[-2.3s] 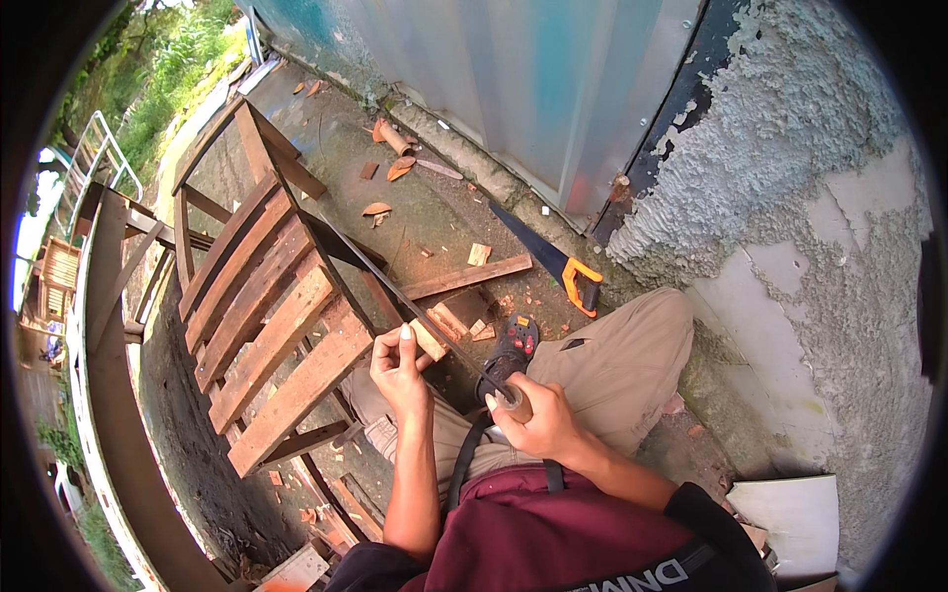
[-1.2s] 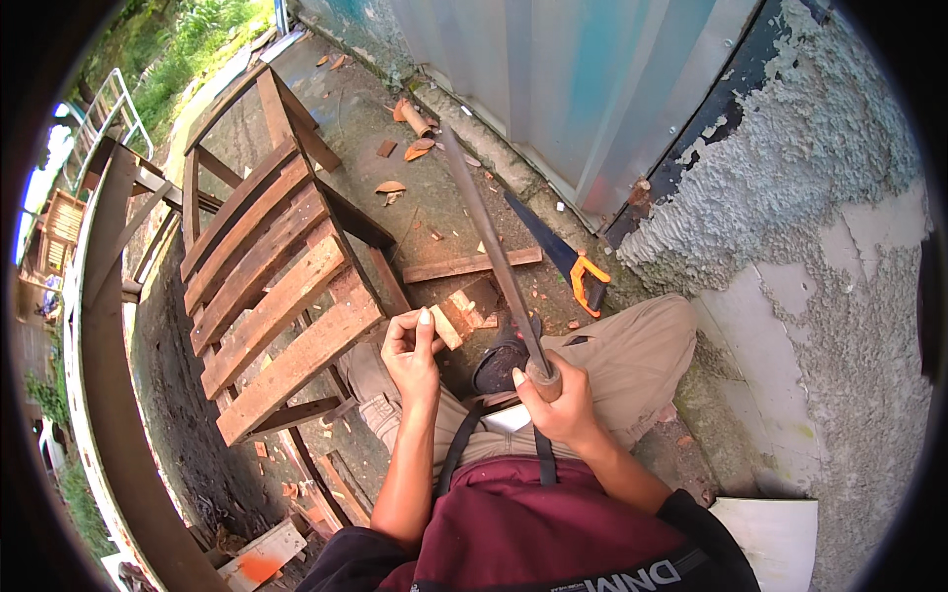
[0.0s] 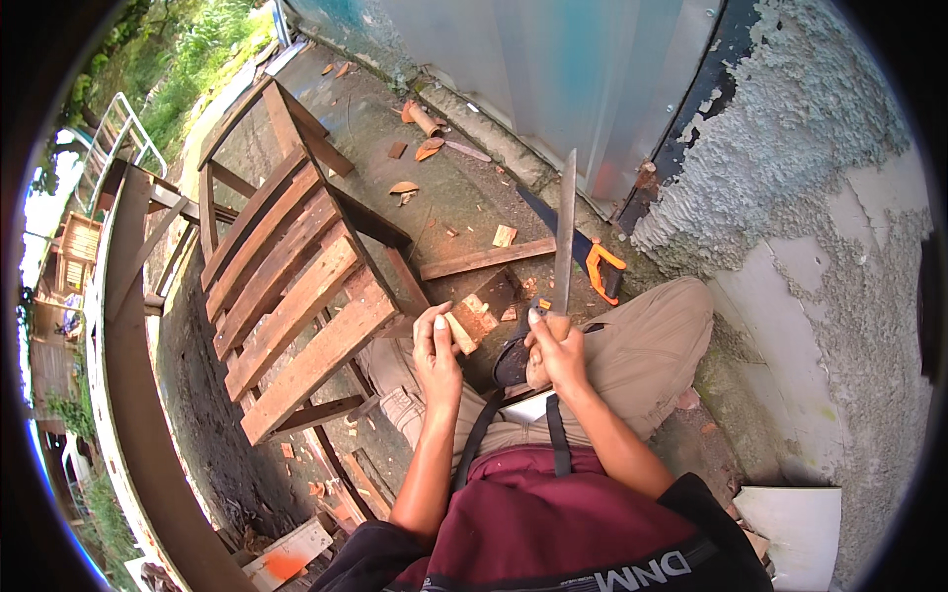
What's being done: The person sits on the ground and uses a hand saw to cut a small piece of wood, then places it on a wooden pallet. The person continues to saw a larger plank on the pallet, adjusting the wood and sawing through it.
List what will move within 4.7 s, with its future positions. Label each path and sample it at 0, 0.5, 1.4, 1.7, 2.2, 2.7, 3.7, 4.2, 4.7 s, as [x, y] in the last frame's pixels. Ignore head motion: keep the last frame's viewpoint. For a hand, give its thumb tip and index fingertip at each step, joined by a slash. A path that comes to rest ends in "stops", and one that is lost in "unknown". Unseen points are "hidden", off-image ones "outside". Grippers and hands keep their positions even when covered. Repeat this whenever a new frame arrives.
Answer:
dark wooden plank with notched end: [486, 303] [504, 330] [495, 344] [498, 345] [486, 301] [165, 339] [201, 429] stops
machete with wooden handle: [563, 266] [529, 304] [521, 298] [516, 292] [501, 261] [394, 306] [336, 361] [299, 324] [330, 354]
left hand: [440, 319]/[449, 310] [486, 366]/[494, 354] [464, 375]/[464, 378] [460, 341]/[485, 348] [502, 340]/[501, 329] [273, 338]/[215, 342] [281, 370]/[243, 378] [280, 371]/[248, 377] [291, 363]/[252, 375]
right hand: [530, 319]/[532, 331] [519, 318]/[512, 330] [506, 330]/[517, 340] [508, 334]/[516, 342] [514, 328]/[518, 325] [428, 386]/[438, 358] [389, 402]/[393, 378] [369, 396]/[375, 374] [374, 399]/[391, 389]

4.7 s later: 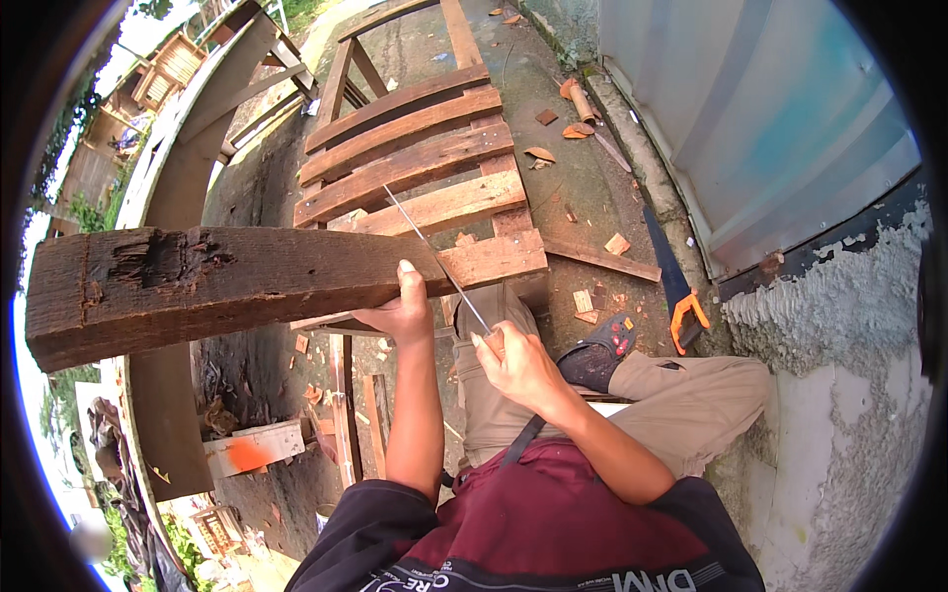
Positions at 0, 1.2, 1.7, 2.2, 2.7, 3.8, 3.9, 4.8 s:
dark wooden plank with notched end: [259, 281] [271, 283] [274, 275] [272, 273] [282, 266] stops
machete with wooden handle: [447, 274] [457, 251] [453, 270] [442, 250] [446, 246] [456, 284] [445, 233] [450, 283]
right hand: [476, 339]/[492, 337] [481, 331]/[502, 339] [477, 337]/[493, 342] [473, 332]/[493, 340] [477, 331]/[492, 335] [482, 345]/[505, 357] [480, 328]/[502, 345] [482, 345]/[497, 351]

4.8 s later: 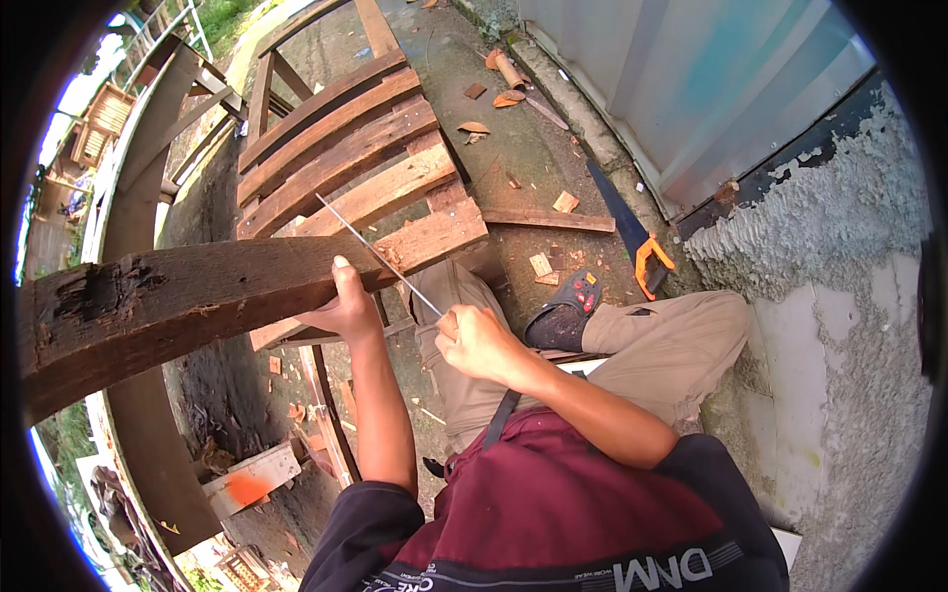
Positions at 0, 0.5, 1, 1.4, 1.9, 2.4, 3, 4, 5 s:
dark wooden plank with notched end: [219, 290] [214, 293] [210, 284] [283, 258] [350, 269] [466, 301] [614, 167] [509, 207] [317, 84]
machete with wooden handle: [393, 271] [369, 238] [471, 228] [535, 221] [545, 205] [655, 147] hidden [589, 245] [558, 200]
left hand: [336, 256]/[289, 252] [326, 267]/[285, 258] [293, 278]/[262, 249] [313, 269]/[298, 225] [369, 273]/[370, 243] [455, 330]/[482, 267] [490, 301]/[458, 230] [497, 174]/[512, 159] [290, 201]/[261, 213]
right hand: [437, 327]/[455, 330] [423, 318]/[450, 323] [480, 304]/[504, 315] [510, 307]/[523, 312] [506, 288]/[511, 294] [611, 247]/[609, 228] [741, 22]/[749, 8] [582, 251]/[588, 256] [364, 83]/[331, 61]

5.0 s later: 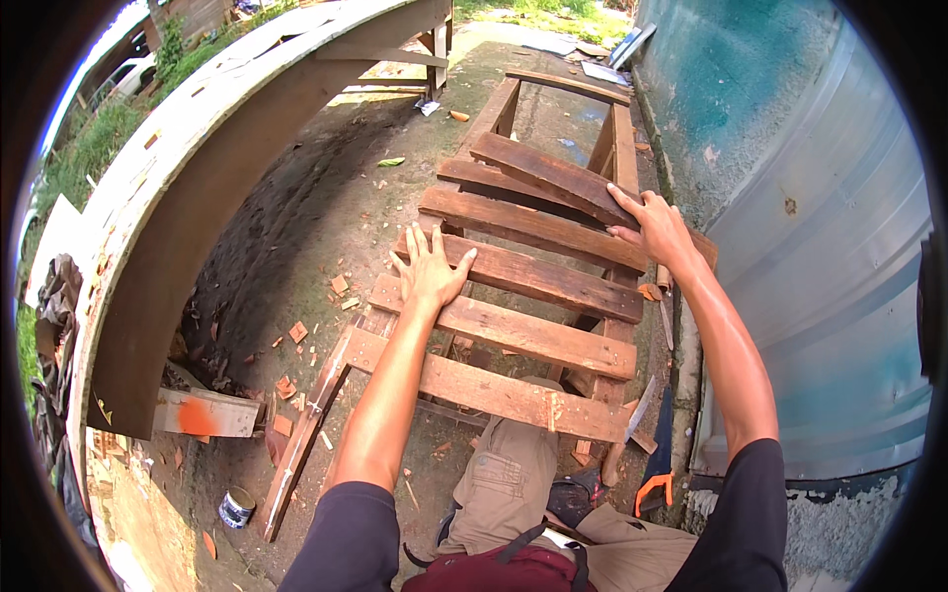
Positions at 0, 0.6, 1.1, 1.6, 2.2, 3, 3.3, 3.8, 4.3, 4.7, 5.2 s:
dark wooden plank with notched end: [585, 189] [541, 170] [543, 173] [550, 172] [574, 131] [564, 173] [553, 161] [552, 171] [550, 175] [549, 175] [560, 162]
right hand: [617, 231]/[613, 186] [574, 190]/[561, 169] [574, 189]/[562, 172] [582, 186]/[569, 170] [593, 162]/[606, 139] [569, 324]/[596, 298] [577, 326]/[598, 302] stops

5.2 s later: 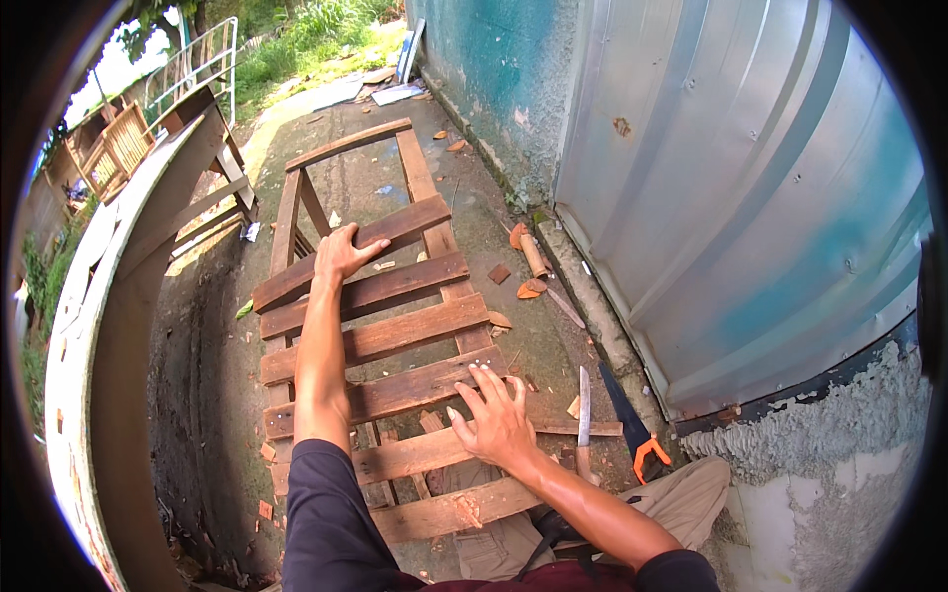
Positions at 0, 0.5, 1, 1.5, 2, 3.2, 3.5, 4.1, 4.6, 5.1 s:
dark wooden plank with notched end: [360, 249] [213, 169] [420, 476] [461, 461] [481, 464] [465, 458] [456, 460] [444, 433] stops
hand saw with orange handle: [633, 426] [633, 426] [633, 426] [633, 426] [633, 426] [632, 420] [657, 448] [595, 490] [590, 481] [580, 479]
left hand: [384, 241]/[355, 232] [139, 143]/[231, 119] [291, 495]/[324, 425] [478, 473]/[460, 453] [539, 453]/[508, 419] [558, 447]/[520, 406] [555, 442]/[512, 405] [479, 388]/[450, 391] stops
right hand: [456, 414]/[463, 384] [450, 405]/[465, 371] [581, 459]/[564, 420] [579, 405]/[573, 383] [611, 456]/[620, 456] [651, 440]/[662, 434] [672, 485]/[680, 466] [607, 541]/[622, 509] [592, 532]/[602, 495] [597, 526]/[600, 496]

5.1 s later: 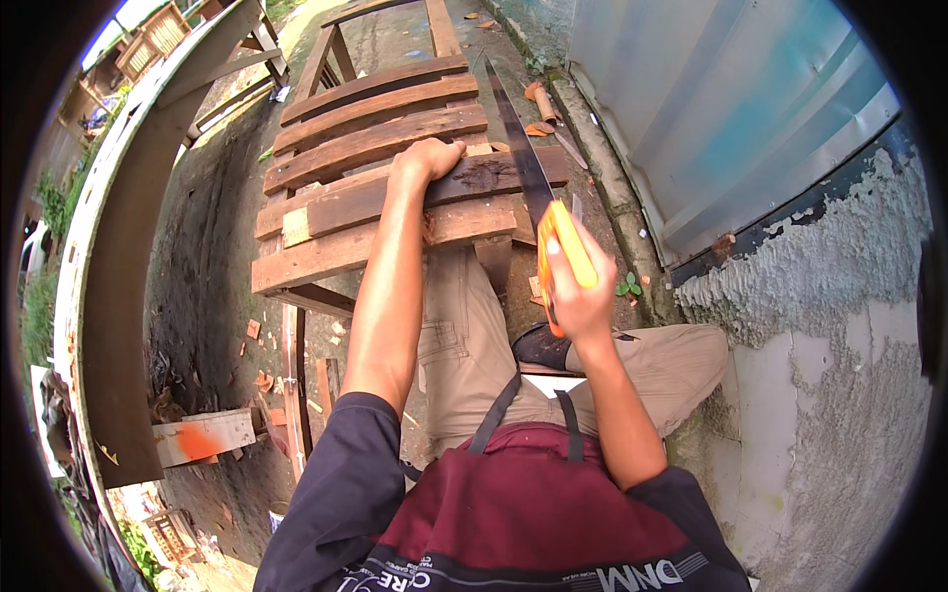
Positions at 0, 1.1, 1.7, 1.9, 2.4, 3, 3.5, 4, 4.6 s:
hand saw with orange handle: [536, 189] [561, 266] [560, 283] [558, 232] [547, 155] [535, 170] [568, 301] [552, 233] [549, 218]
right hand: [554, 247]/[560, 219] [575, 350]/[589, 308] [576, 365]/[589, 325] [581, 299]/[588, 262] [556, 212]/[565, 188] [528, 236]/[524, 236] [567, 403]/[569, 411] [551, 315]/[555, 329] [552, 301]/[554, 317]

